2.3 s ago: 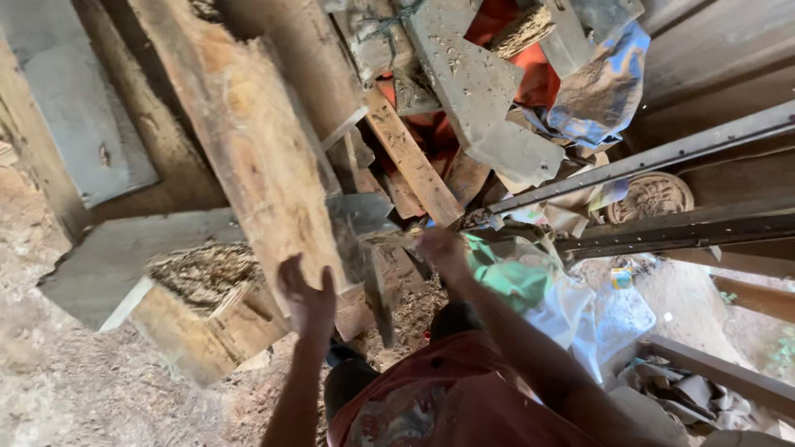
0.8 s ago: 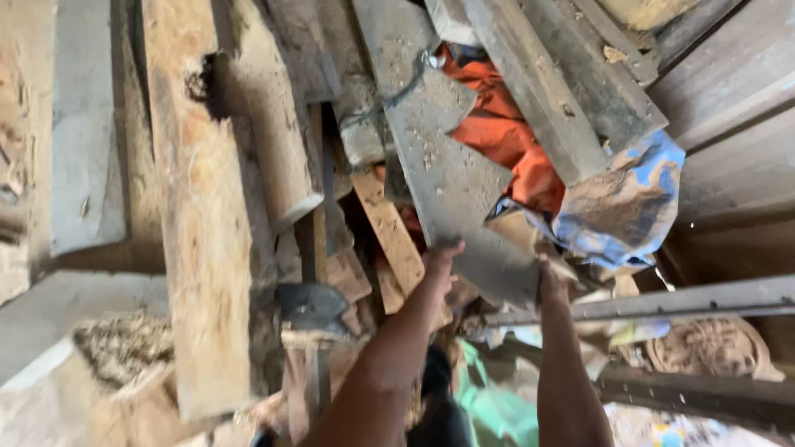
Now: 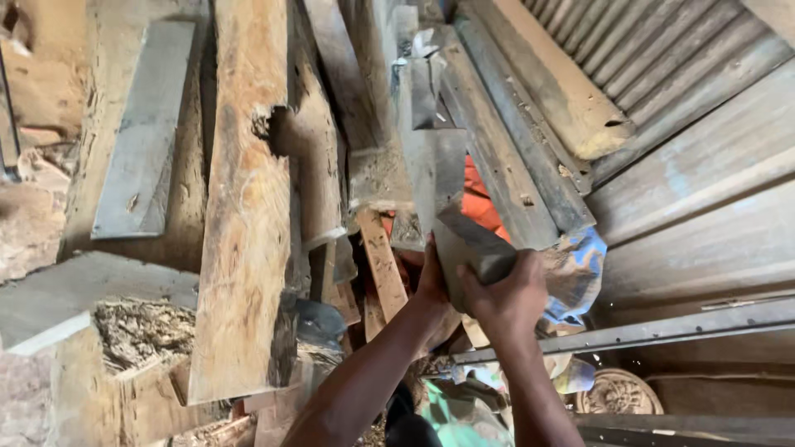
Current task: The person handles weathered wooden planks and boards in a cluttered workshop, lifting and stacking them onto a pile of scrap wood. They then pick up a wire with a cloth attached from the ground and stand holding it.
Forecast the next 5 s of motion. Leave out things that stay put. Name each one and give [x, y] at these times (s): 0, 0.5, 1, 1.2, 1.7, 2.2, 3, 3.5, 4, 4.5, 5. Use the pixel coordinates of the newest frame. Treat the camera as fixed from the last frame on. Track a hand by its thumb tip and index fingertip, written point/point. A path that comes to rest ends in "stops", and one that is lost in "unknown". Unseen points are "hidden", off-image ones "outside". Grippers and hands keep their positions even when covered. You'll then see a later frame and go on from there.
zigzag-notched wooden board: [432, 155] [345, 146] [305, 164] [306, 177] [299, 180] [288, 159] [194, 201] [217, 212] [246, 247] [232, 208] [203, 179]
left hand: [431, 233]/[471, 229] [317, 276]/[355, 259] [254, 303]/[286, 280] [236, 312]/[264, 288] [239, 316]/[238, 307] [244, 288]/[244, 290] [120, 347]/[146, 326] [208, 365]/[207, 380] [122, 405]/[121, 403] [125, 404]/[123, 392] outside
right hand: [466, 268]/[515, 259] [265, 290]/[269, 257] [202, 320]/[197, 292] [261, 322]/[281, 295] [286, 313]/[313, 300] [299, 277]/[287, 272] [190, 343]/[216, 335] [241, 340]/[258, 286] [246, 346]/[272, 290] [239, 342]/[261, 285] [203, 303]/[242, 271]

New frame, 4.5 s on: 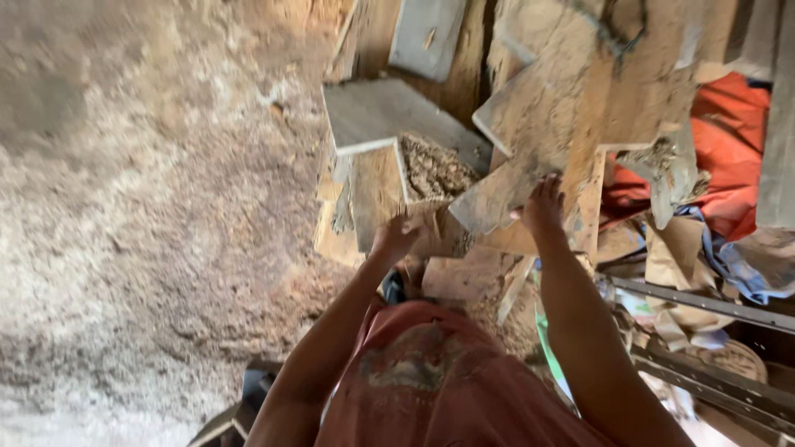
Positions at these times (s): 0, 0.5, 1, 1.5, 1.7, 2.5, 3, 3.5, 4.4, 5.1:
zigzag-notched wooden board: [553, 81] [533, 36] [540, 65] [529, 105] [521, 81] outside outside outside outside outside
left hand: [425, 228]/[410, 215] [303, 226]/[297, 212] [233, 166]/[232, 160] [311, 134]/[316, 131] [370, 133]/[381, 125] [394, 116]/[397, 125] outside outside outside outside
right hand: [504, 210]/[543, 167] [481, 164]/[527, 148] [484, 159]/[532, 179] [471, 171]/[519, 209] [468, 173]/[518, 211] [371, 128]/[415, 143] outside outside outside outside

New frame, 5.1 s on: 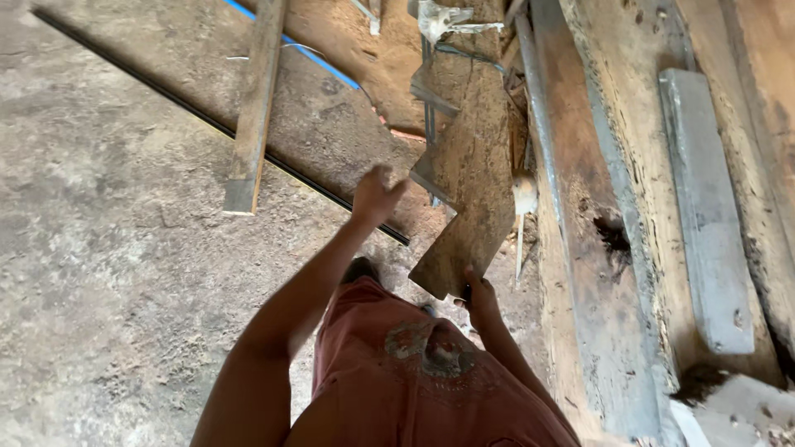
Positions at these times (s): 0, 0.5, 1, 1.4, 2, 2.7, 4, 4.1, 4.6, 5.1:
zigzag-notched wooden board: [470, 137] [487, 170] [499, 174] [506, 179] [508, 179] [496, 159] [544, 69] [544, 69] [544, 69] hidden
green wire with white cloth: [450, 32] [459, 41] [463, 41] [493, 39] [279, 83] [257, 106] [431, 356] [435, 390] outside outside
left hand: [408, 182]/[390, 170] [461, 51]/[457, 18] [390, 88]/[390, 83] [478, 41]/[483, 30] [287, 73]/[285, 76] [245, 91]/[249, 93] [445, 327]/[446, 332] [448, 357]/[447, 363] outside outside
right hand: [470, 264]/[461, 269] [489, 301]/[483, 297] [510, 300]/[509, 307] [509, 305]/[500, 314] [517, 306]/[510, 314] [514, 297]/[497, 296] outside/[435, 440] outside outside outside

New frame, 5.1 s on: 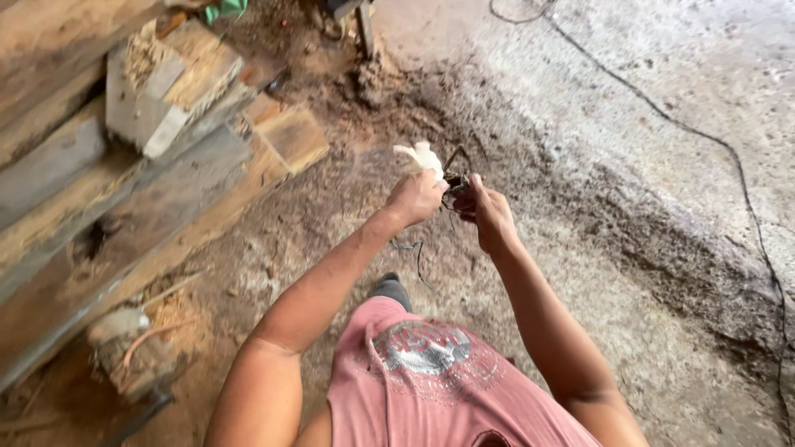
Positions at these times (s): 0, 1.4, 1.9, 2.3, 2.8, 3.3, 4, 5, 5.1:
green wire with white cloth: [437, 171] outside outside outside outside hidden hidden hidden hidden
left hand: [445, 184]/[435, 184] outside outside outside outside outside outside outside outside
right hand: [474, 176]/[457, 194] outside outside outside outside outside outside outside outside

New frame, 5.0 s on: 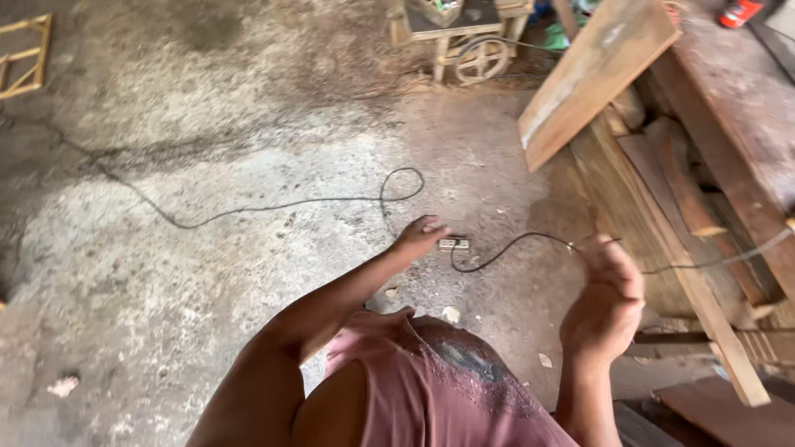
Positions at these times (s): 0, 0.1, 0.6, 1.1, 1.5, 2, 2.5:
left hand: [454, 226]/[443, 214] [418, 208]/[431, 215] [254, 212]/[253, 222] [178, 212]/[179, 219] [112, 141]/[110, 139] [51, 87]/[41, 76] [14, 46]/[14, 45]
right hand: [640, 295]/[605, 248] [516, 272]/[533, 226] [369, 203]/[371, 186] [199, 199]/[191, 189] [144, 139]/[143, 132] [22, 15]/[13, 29] outside

